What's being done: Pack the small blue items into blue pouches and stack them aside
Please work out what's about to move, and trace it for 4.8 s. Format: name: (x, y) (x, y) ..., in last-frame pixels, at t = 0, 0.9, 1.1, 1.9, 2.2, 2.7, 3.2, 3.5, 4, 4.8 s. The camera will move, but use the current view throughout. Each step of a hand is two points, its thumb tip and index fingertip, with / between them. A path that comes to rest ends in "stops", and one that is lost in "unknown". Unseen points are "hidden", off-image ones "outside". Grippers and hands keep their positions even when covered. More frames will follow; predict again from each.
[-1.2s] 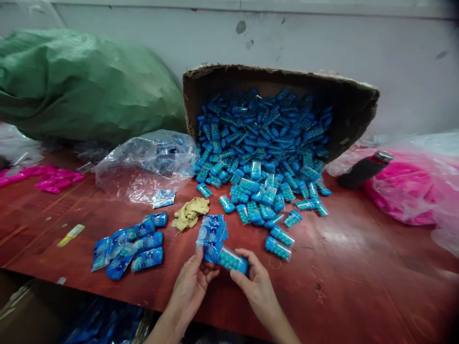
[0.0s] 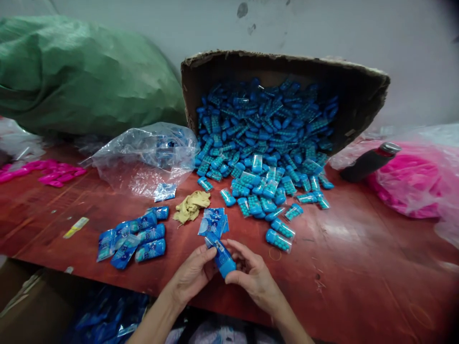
blue-capped candy container: (224, 261) (223, 255) (219, 253) (142, 241) stops
blue printed pouch: (218, 251) (221, 252) (217, 250) (137, 245) stops
blue-capped candy container: (278, 241) (278, 241) (278, 241) (278, 241) (278, 241) (278, 241) (278, 241) (265, 238) (249, 243) (242, 252)
blue printed pouch: hidden hidden hidden (210, 228) (209, 230) (214, 245) (221, 248) (220, 251) (222, 248) (217, 249)
left hand: (219, 248)/(224, 246) (222, 254)/(226, 253) (212, 248)/(219, 246) (201, 239)/(201, 237) (207, 237)/(206, 237) (217, 239)/(217, 243) (220, 242)/(220, 250) (219, 243)/(215, 253) (218, 242)/(217, 252) (212, 241)/(214, 254)
right hand: (224, 276)/(225, 241) (222, 273)/(223, 243) (223, 272)/(222, 242) (221, 227)/(220, 232) (221, 234)/(217, 237) (217, 242)/(216, 248) (236, 242)/(237, 245) (265, 242)/(266, 228) (264, 240)/(257, 225) (254, 261)/(250, 240)

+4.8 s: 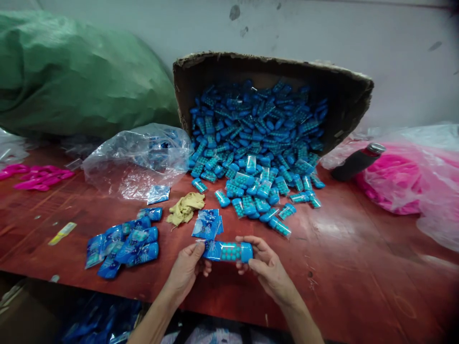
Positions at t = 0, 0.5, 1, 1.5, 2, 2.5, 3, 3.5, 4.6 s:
blue-capped candy container: (236, 252) (228, 257) (227, 254) (222, 262) (222, 266) (222, 261) (163, 237) hidden hidden
blue printed pouch: (212, 250) (210, 250) (209, 245) (213, 250) (218, 260) (219, 258) (158, 244) hidden hidden
left hand: (206, 243)/(208, 255) (209, 242)/(210, 249) (211, 243)/(213, 246) (217, 249)/(219, 254) (220, 264)/(229, 261) (220, 260)/(226, 262) (159, 245)/(178, 241) (184, 230)/(179, 218) (205, 239)/(204, 244)
right hand: (248, 261)/(245, 241) (237, 271)/(236, 251) (233, 268)/(236, 250) (228, 276)/(226, 254) (226, 287)/(225, 248) (228, 272)/(222, 251) (223, 258)/(218, 241) (195, 221)/(193, 210) (212, 242)/(206, 234)

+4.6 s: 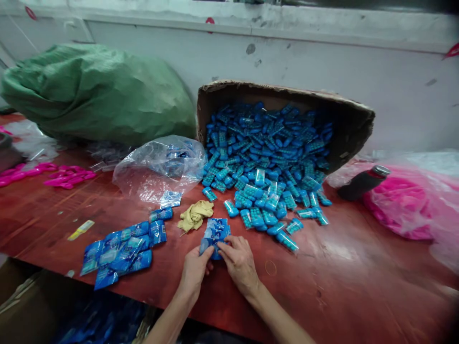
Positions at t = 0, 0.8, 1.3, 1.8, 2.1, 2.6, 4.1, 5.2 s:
blue-capped candy container: (276, 228) (276, 228) (276, 228) (276, 228) (276, 228) (254, 235) (236, 252) (234, 263)
blue printed pouch: (210, 248) (210, 248) (219, 254) (219, 260) (219, 258) (215, 260) (211, 257) (207, 258)
left hand: (216, 245)/(214, 251) (216, 247)/(211, 253) (224, 251)/(216, 261) (223, 257)/(219, 265) (224, 254)/(222, 262) (215, 254)/(213, 266) (214, 251)/(212, 264) (212, 252)/(210, 260)
right hand: (222, 249)/(217, 240) (226, 249)/(224, 230) (279, 232)/(284, 226) (232, 255)/(231, 252) (224, 251)/(226, 262) (256, 237)/(262, 229) (241, 257)/(243, 242) (239, 271)/(243, 252)

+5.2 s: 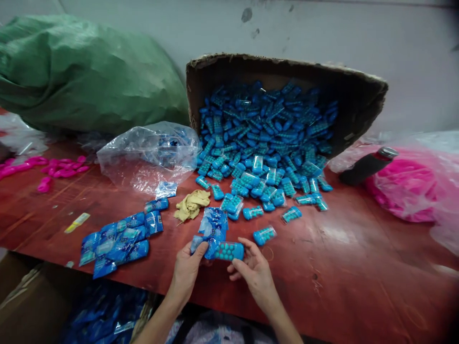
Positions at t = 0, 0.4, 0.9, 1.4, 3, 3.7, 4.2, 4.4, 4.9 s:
blue-capped candy container: (229, 251) (231, 252) (231, 254) (225, 254) (226, 263) (226, 259) (228, 263) stops
blue printed pouch: (203, 247) (204, 246) (204, 244) (207, 244) (220, 253) (221, 250) (224, 258) stops
left hand: (207, 242)/(206, 248) (209, 240)/(208, 249) (207, 238)/(207, 248) (217, 241)/(219, 244) (229, 261)/(233, 260) (230, 253)/(233, 256) (229, 257)/(232, 264) (232, 257)/(236, 262) (227, 255)/(233, 261)
right hand: (234, 259)/(239, 241) (235, 261)/(241, 246) (233, 265)/(239, 248) (227, 267)/(231, 250) (227, 278)/(227, 251) (229, 271)/(230, 245) (228, 277)/(227, 248) (231, 270)/(227, 248) (235, 268)/(230, 245)

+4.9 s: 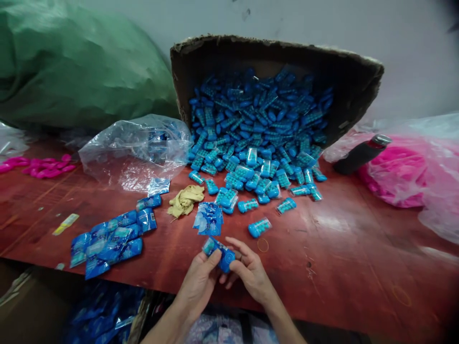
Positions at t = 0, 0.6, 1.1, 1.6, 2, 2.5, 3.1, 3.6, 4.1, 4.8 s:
blue-capped candy container: (221, 256) (218, 250) (134, 198) stops
blue printed pouch: (217, 252) (215, 248) (132, 198) stops
blue-capped candy container: (259, 227) (259, 227) (259, 227) (259, 227) (259, 227) (259, 227) (259, 227) (255, 226) (236, 230) (225, 240)
blue printed pouch: hidden hidden hidden (208, 220) (190, 226) (199, 230) (212, 235) (207, 237) (202, 239) (202, 237)
left hand: (220, 249)/(226, 255) (218, 246)/(225, 255) (120, 233)/(149, 224) (190, 239)/(194, 238) (197, 233)/(195, 229) (201, 229)/(204, 232) (215, 228)/(211, 242) (207, 234)/(207, 244) (201, 235)/(203, 243) (202, 232)/(204, 240)
right hand: (228, 262)/(224, 239) (224, 258)/(220, 238) (222, 245)/(216, 234) (213, 225)/(212, 224) (205, 232)/(199, 227) (207, 227)/(206, 232) (219, 228)/(216, 241) (256, 226)/(262, 223) (233, 234)/(233, 222) (224, 247)/(219, 233)

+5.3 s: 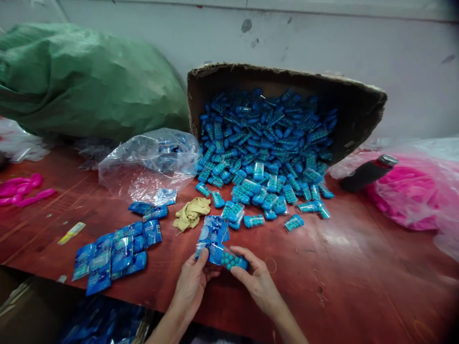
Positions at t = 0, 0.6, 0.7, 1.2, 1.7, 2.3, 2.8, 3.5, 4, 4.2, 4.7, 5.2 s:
blue-capped candy container: (232, 261) (228, 264) (227, 265) (224, 266) (224, 267) (165, 243) (132, 228) stops
blue printed pouch: (211, 254) (212, 255) (216, 257) (218, 259) (220, 261) (161, 243) (128, 228) stops
blue printed pouch: hidden hidden hidden hidden hidden hidden (214, 229) (207, 247) (214, 243) (216, 246) (214, 250) (210, 249)
left hand: (210, 249)/(214, 252) (219, 254)/(221, 257) (221, 259)/(223, 259) (221, 256)/(223, 258) (223, 264)/(226, 259) (156, 244)/(173, 239) (201, 248)/(203, 246) (212, 247)/(212, 251) (223, 243)/(219, 250) (225, 244)/(220, 252) (216, 248)/(215, 256) (210, 249)/(209, 258)
right hand: (234, 267)/(230, 249) (232, 275)/(225, 253) (231, 277)/(226, 254) (224, 278)/(221, 255) (226, 283)/(223, 254) (227, 265)/(222, 251) (220, 235)/(218, 239) (219, 250)/(216, 250) (223, 241)/(220, 248) (225, 243)/(223, 250) (224, 231)/(226, 246) (208, 193)/(201, 189)

